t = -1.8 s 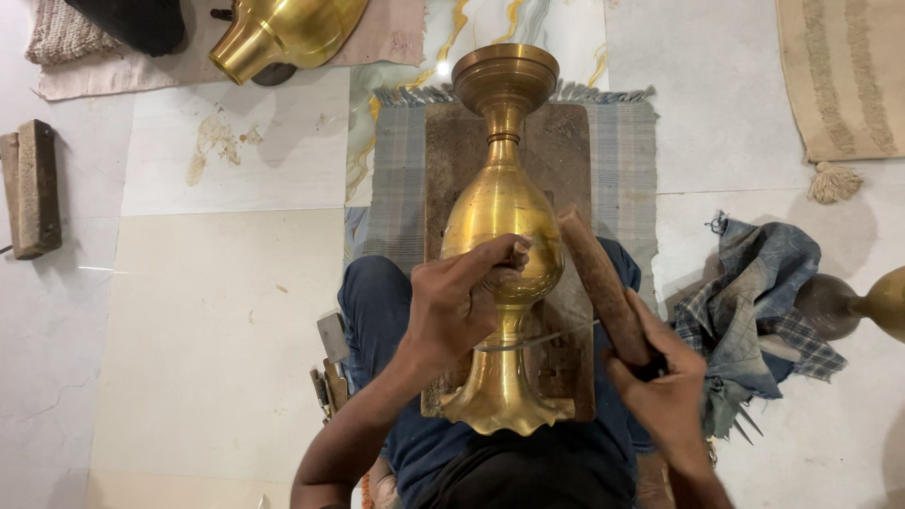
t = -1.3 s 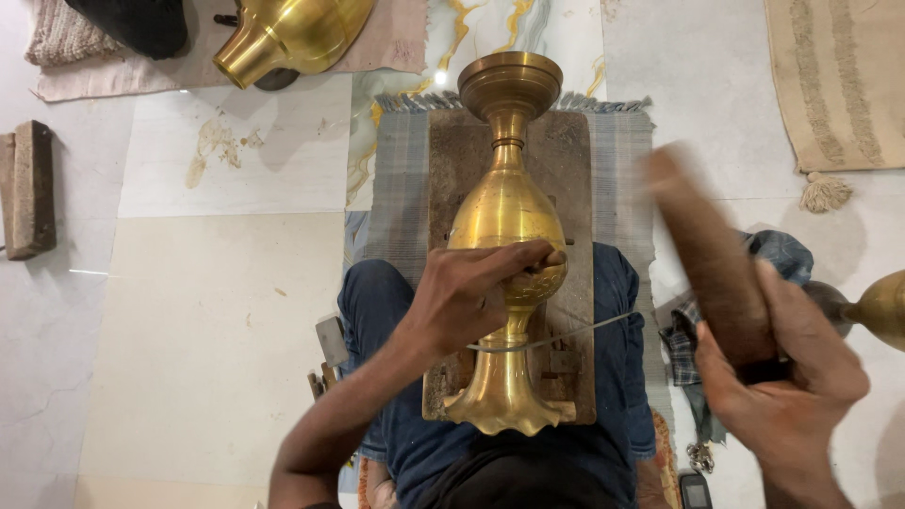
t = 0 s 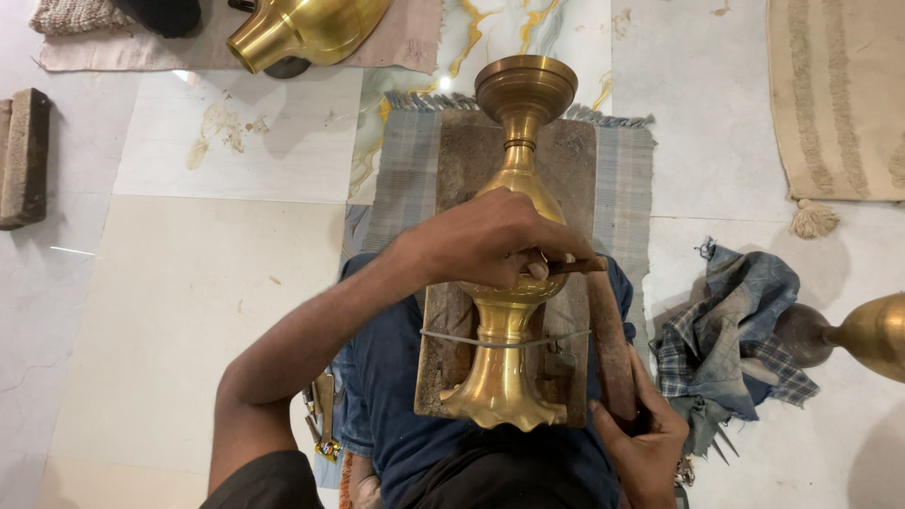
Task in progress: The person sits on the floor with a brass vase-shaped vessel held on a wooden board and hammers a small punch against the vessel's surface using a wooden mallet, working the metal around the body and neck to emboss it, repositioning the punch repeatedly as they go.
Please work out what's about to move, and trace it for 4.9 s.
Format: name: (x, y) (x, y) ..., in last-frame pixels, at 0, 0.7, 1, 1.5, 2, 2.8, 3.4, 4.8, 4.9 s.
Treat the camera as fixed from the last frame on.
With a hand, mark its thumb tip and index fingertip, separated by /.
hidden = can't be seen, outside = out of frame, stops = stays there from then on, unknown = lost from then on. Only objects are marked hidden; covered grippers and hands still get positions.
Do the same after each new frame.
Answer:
wooden mallet stick: (612, 349) (656, 346) (671, 316) (629, 239) (624, 263) (675, 287) (612, 315) (631, 284) (633, 298)
small metal punch: (577, 266) (572, 275) (565, 263) (526, 246) (533, 260) (561, 263) (557, 265) hidden hidden
left hand: (535, 272)/(594, 254) (541, 283)/(596, 269) (538, 286)/(576, 249) (504, 264)/(529, 227) (514, 278)/(545, 244) (524, 279)/(567, 252) (513, 288)/(561, 251) (494, 299)/(531, 274) (512, 298)/(548, 271)
right hand: (597, 403)/(631, 351) (637, 391)/(679, 348) (664, 359)/(704, 308) (699, 300)/(675, 226) (679, 316)/(680, 252) (677, 343)/(695, 276) (598, 377)/(628, 321) (677, 341)/(684, 278) (678, 361)/(679, 300)

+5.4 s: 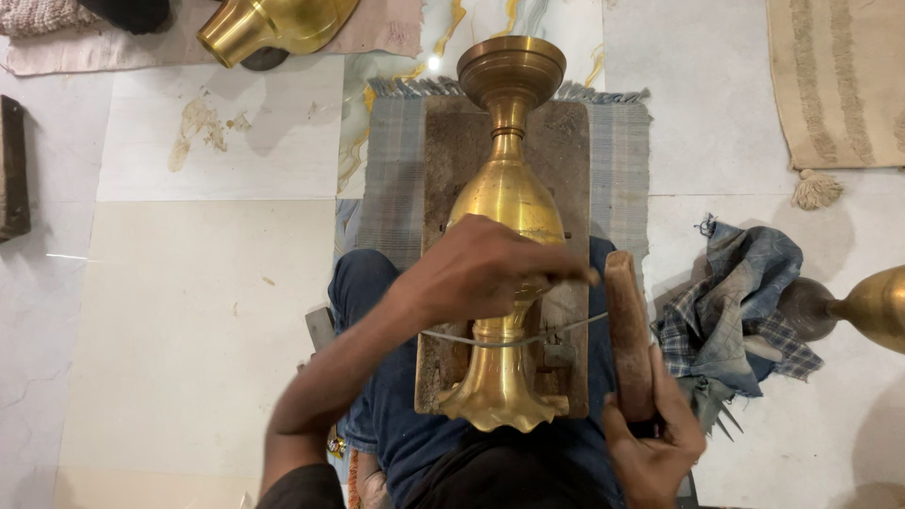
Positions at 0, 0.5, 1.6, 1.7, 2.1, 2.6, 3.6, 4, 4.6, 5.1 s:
wooden mallet stick: (631, 344) (651, 297) (641, 411) (624, 408) (629, 391) (670, 402) (674, 387) (633, 351) (659, 360) (641, 322)
small metal punch: (574, 276) (557, 262) (454, 316) (456, 321) (489, 360) (486, 300) (583, 308) (582, 307) (583, 296) (578, 280)
left hand: (543, 273)/(595, 273) (504, 275)/(556, 249) (466, 331)/(458, 308) (469, 333)/(462, 306) (493, 386)/(499, 352) (501, 327)/(510, 299) (558, 289)/(580, 302) (552, 288)/(576, 300) (543, 279)/(586, 286) (511, 265)/(582, 264)
right hand: (612, 399)/(655, 355) (636, 356)/(677, 302) (670, 424)/(565, 389) (656, 417)/(558, 373) (690, 387)/(588, 365) (675, 377)/(609, 343) (572, 394)/(590, 379) (565, 376)/(586, 366) (581, 378)/(596, 371) (619, 366)/(635, 354)

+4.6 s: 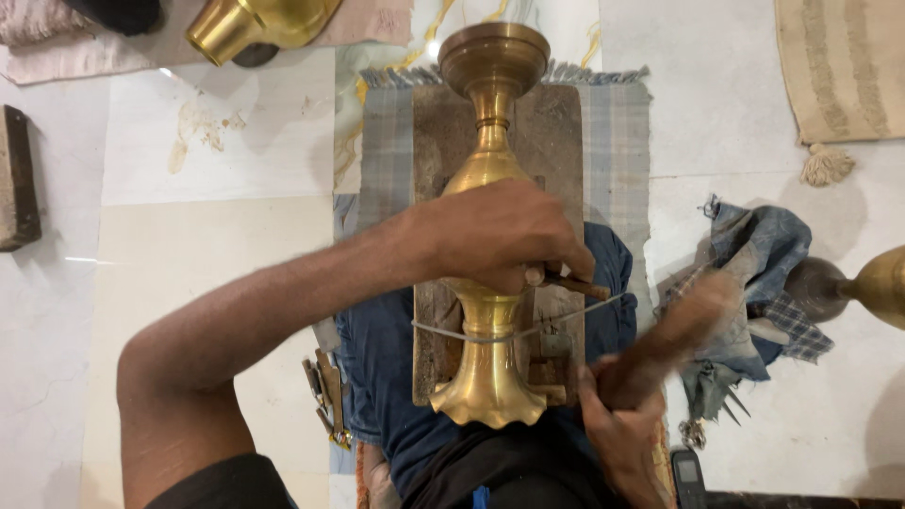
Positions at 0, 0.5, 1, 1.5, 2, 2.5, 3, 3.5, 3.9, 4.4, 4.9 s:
wooden mallet stick: (662, 346) (642, 309) (668, 213) (588, 232) (609, 320) (651, 294) (681, 358) (635, 335) (666, 322) (787, 273) (626, 181)
small metal punch: (578, 286) (574, 270) (553, 245) (503, 243) (578, 259) (590, 273) (583, 298) (582, 305) (583, 290) (562, 264) (527, 256)
left hand: (538, 269)/(581, 275) (505, 256)/(577, 253) (507, 271)/(548, 230) (496, 247)/(508, 223) (520, 262)/(594, 246) (556, 262)/(596, 268) (553, 277)/(589, 295) (553, 284)/(584, 299) (551, 276)/(589, 290) (512, 273)/(571, 254) (503, 271)/(523, 249)
right hand: (584, 366)/(599, 358) (621, 353)/(636, 341) (650, 298)/(665, 267) (667, 304)/(670, 263) (568, 369)/(581, 348) (604, 343)/(626, 322) (580, 365)/(599, 358) (576, 367)/(591, 359) (605, 359)/(623, 346) (650, 317)/(665, 314) (648, 295)/(657, 258)

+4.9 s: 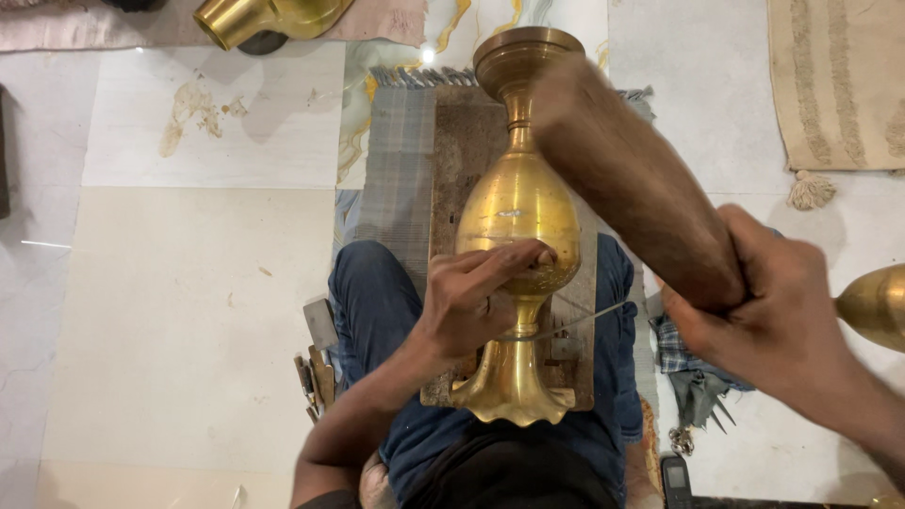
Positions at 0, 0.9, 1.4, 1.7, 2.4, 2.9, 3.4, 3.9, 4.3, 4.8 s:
wooden mallet stick: (643, 191) (652, 309) (689, 329) (703, 374) (674, 354) (639, 282) (567, 254) (565, 279) (639, 263) (736, 339)
small metal punch: (542, 259) (587, 272) (596, 292) (583, 309) (581, 311) hidden hidden hidden (566, 261) (598, 290)
left hand: (515, 273)/(538, 252) (545, 278)/(602, 261) (555, 275)/(608, 284) (552, 289)/(593, 303) (550, 292)/(593, 309) (546, 287)/(588, 272) (502, 287)/(520, 271) (506, 279)/(514, 280) (541, 269)/(570, 249) (543, 270)/(599, 275)
right hand: (659, 302)/(670, 266) (597, 358)/(614, 347) (609, 353)/(634, 327) (594, 353)/(605, 359) (602, 345)/(624, 340) (667, 336)/(689, 318) (673, 306)/(680, 268) (690, 336)/(708, 294) (595, 324)/(611, 314) (645, 355)/(660, 349)

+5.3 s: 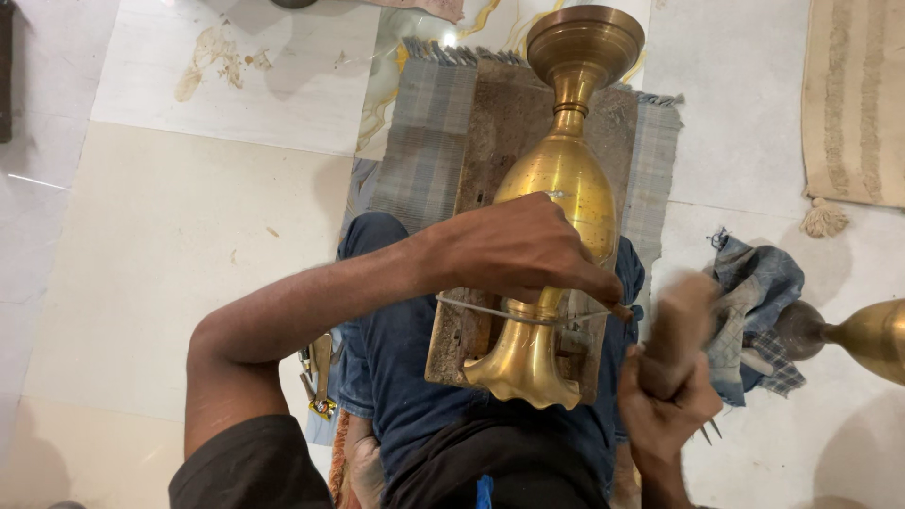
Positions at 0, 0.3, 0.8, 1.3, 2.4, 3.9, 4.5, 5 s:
wooden mallet stick: (674, 336) (710, 406) (612, 257) (541, 258) (676, 262) (597, 253) (571, 271) (563, 237)
small metal punch: (611, 305) (531, 219) (508, 254) hidden (590, 256) hidden hidden hidden
left hand: (575, 271)/(621, 300) (558, 220)/(573, 208) (508, 254)/(505, 228) (508, 268)/(506, 285) (548, 255)/(600, 241) (517, 267)/(525, 275) (523, 279)/(524, 289) (509, 253)/(517, 264)
right hand: (635, 353)/(653, 350) (610, 367)/(633, 367) (617, 320)/(635, 295) (688, 286)/(673, 245) (669, 331)/(687, 304) (675, 296)/(698, 250) (672, 290)/(685, 259) (670, 278)/(678, 235)

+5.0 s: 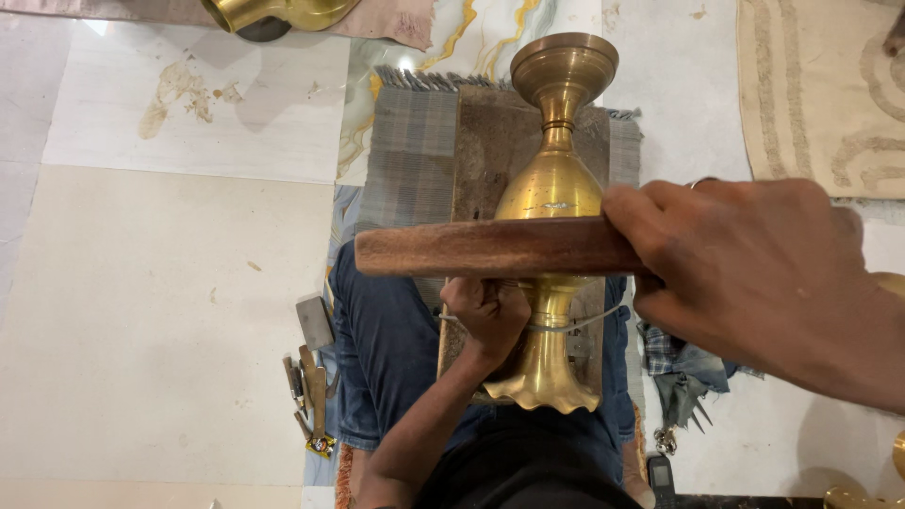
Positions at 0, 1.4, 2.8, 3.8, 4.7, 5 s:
wooden mallet stick: (559, 246) (659, 275) (561, 237) (516, 183) (588, 208) (644, 237)
small metal punch: hidden (577, 263) (491, 296) (508, 250) (529, 248) (565, 244)
left hand: (502, 267)/(511, 277) (547, 271)/(588, 255) (499, 270)/(510, 271) (513, 250)/(511, 238) (525, 244)/(553, 232) (524, 255)/(574, 234)
right hand: (663, 276)/(665, 235) (669, 337)/(680, 308) (676, 260)/(673, 231) (649, 225)/(627, 180) (705, 273)/(702, 239) (679, 310)/(691, 287)

